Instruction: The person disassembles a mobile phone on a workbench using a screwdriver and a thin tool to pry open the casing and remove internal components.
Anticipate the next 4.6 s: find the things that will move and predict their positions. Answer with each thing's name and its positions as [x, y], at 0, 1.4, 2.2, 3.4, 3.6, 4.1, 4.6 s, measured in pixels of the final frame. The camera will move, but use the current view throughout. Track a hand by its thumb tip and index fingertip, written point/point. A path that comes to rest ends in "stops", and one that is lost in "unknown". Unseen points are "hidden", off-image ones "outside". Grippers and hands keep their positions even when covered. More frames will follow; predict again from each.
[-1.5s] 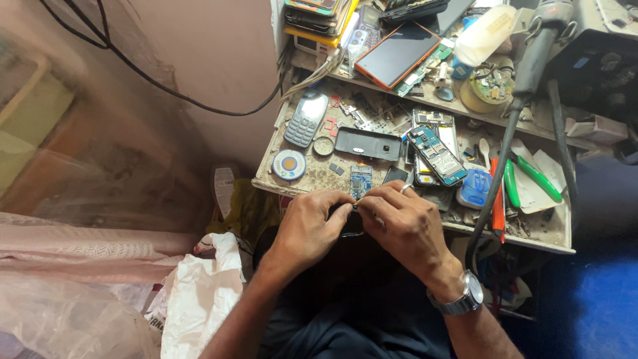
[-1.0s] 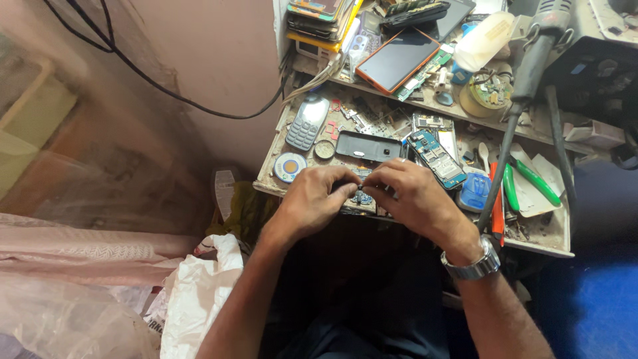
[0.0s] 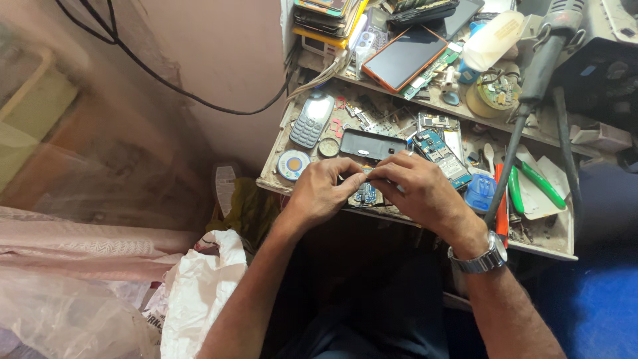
right hand: [372, 188]/[371, 177] [374, 185]/[381, 177] [371, 185]/[385, 179] [376, 188]/[374, 181] [376, 187]/[373, 183] [372, 185]/[373, 179] [372, 185]/[371, 176]

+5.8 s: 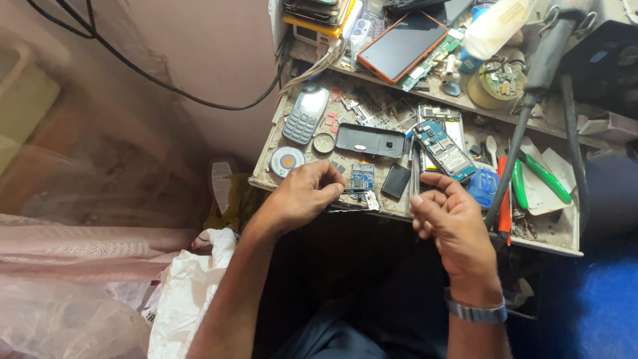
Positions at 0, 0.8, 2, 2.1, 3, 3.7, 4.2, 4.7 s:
thin black phone frame: [351, 200] [357, 206] [353, 213] stops
metal tweezers: [415, 177] [432, 188] [397, 193] [394, 195] [398, 191] [402, 190] [396, 193] [396, 193]
left hand: [341, 186]/[339, 187] [343, 192]/[340, 192] [345, 197]/[343, 198] [343, 198]/[344, 198] [342, 197]/[345, 196] [349, 198]/[345, 198] stops
right hand: [416, 199]/[423, 180] [383, 197]/[384, 191] [362, 204]/[361, 195] stops

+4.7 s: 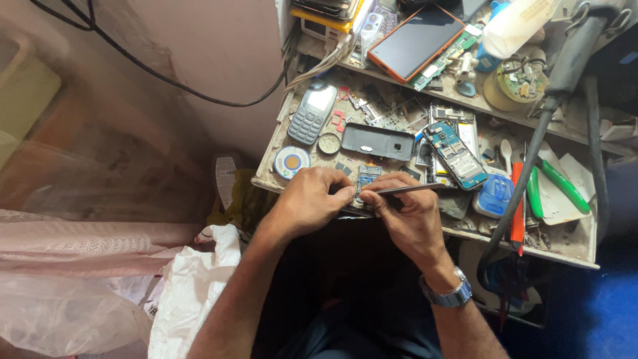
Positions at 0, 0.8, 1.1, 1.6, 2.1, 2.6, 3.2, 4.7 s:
thin black phone frame: [356, 206] [357, 204] [360, 201] [374, 214] [377, 221] [380, 226] [364, 206] [360, 199]
metal tweezers: [401, 189] [401, 186] [408, 208] [421, 260] [424, 274] [430, 291] [411, 186] [406, 179]
left hand: [353, 190]/[348, 192] [353, 188]/[342, 190] [355, 194]/[345, 189] [359, 218]/[362, 203] [368, 225]/[364, 211] [372, 234]/[363, 222] [350, 193]/[347, 192] [351, 182]/[346, 190]
right hand: [364, 198]/[365, 188] [364, 195]/[366, 186] [365, 201]/[371, 188] [373, 221]/[383, 215] [373, 231]/[385, 227] [375, 248]/[387, 240] [374, 197]/[374, 190] [371, 191]/[371, 184]

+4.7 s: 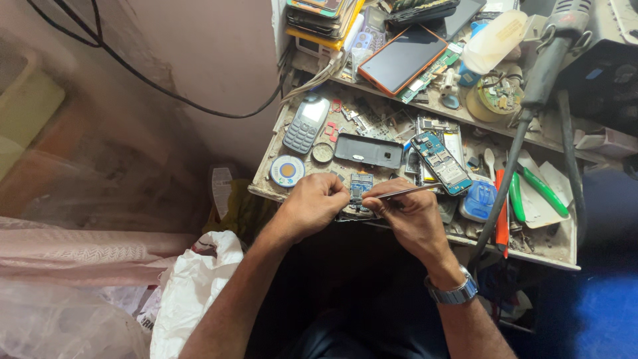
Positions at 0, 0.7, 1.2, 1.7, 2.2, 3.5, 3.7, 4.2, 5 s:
thin black phone frame: [355, 211] [356, 213] [353, 212] [352, 211] [373, 232] [354, 213] [355, 212] [359, 212] [353, 209]
metal tweezers: [401, 191] [402, 191] [396, 196] [394, 201] [414, 287] [402, 194] [401, 187] [425, 179] [406, 207]
left hand: [346, 195]/[342, 202] [347, 196]/[343, 203] [345, 195]/[341, 203] [351, 194]/[339, 201] [365, 229]/[355, 223] [345, 195]/[342, 196] [341, 191]/[339, 194] [342, 195]/[339, 197] [337, 226]/[339, 193]
right hand: [365, 204]/[366, 196] [367, 205]/[366, 196] [362, 206]/[363, 198] [363, 208]/[362, 199] [372, 234]/[378, 230] [366, 205]/[367, 197] [367, 201]/[367, 197] [388, 184]/[381, 176] [373, 202]/[368, 193]

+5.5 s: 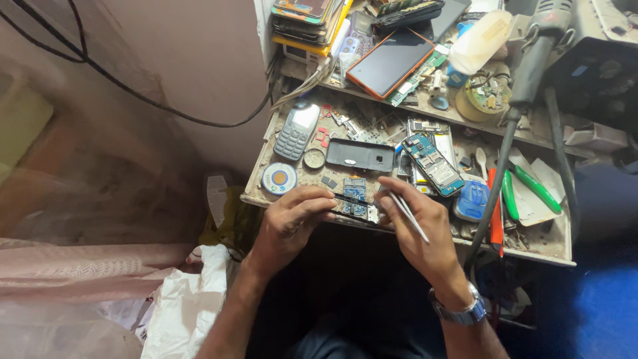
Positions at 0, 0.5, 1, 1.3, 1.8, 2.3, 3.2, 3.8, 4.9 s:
thin black phone frame: [349, 209] [346, 222] [344, 232] [344, 234] [345, 236] [346, 236] [344, 235] [343, 237] [337, 238]
metal tweezers: [407, 213] [415, 211] [400, 218] [398, 221] [397, 224] [403, 226] [398, 232] [434, 235] [398, 249]
left hand: [330, 214]/[334, 202] [326, 229]/[329, 216] [323, 238]/[328, 224] [325, 241]/[328, 228] [326, 241]/[330, 229] [325, 241]/[329, 229] [325, 241]/[330, 228] [326, 247]/[326, 237] [325, 244]/[311, 209]
right hand: [382, 200]/[382, 182] [376, 213]/[379, 204] [368, 220]/[368, 215] [365, 223]/[367, 219] [363, 226]/[367, 222] [368, 225]/[370, 220] [361, 230]/[366, 225] [399, 226]/[395, 211] [364, 241]/[372, 227]

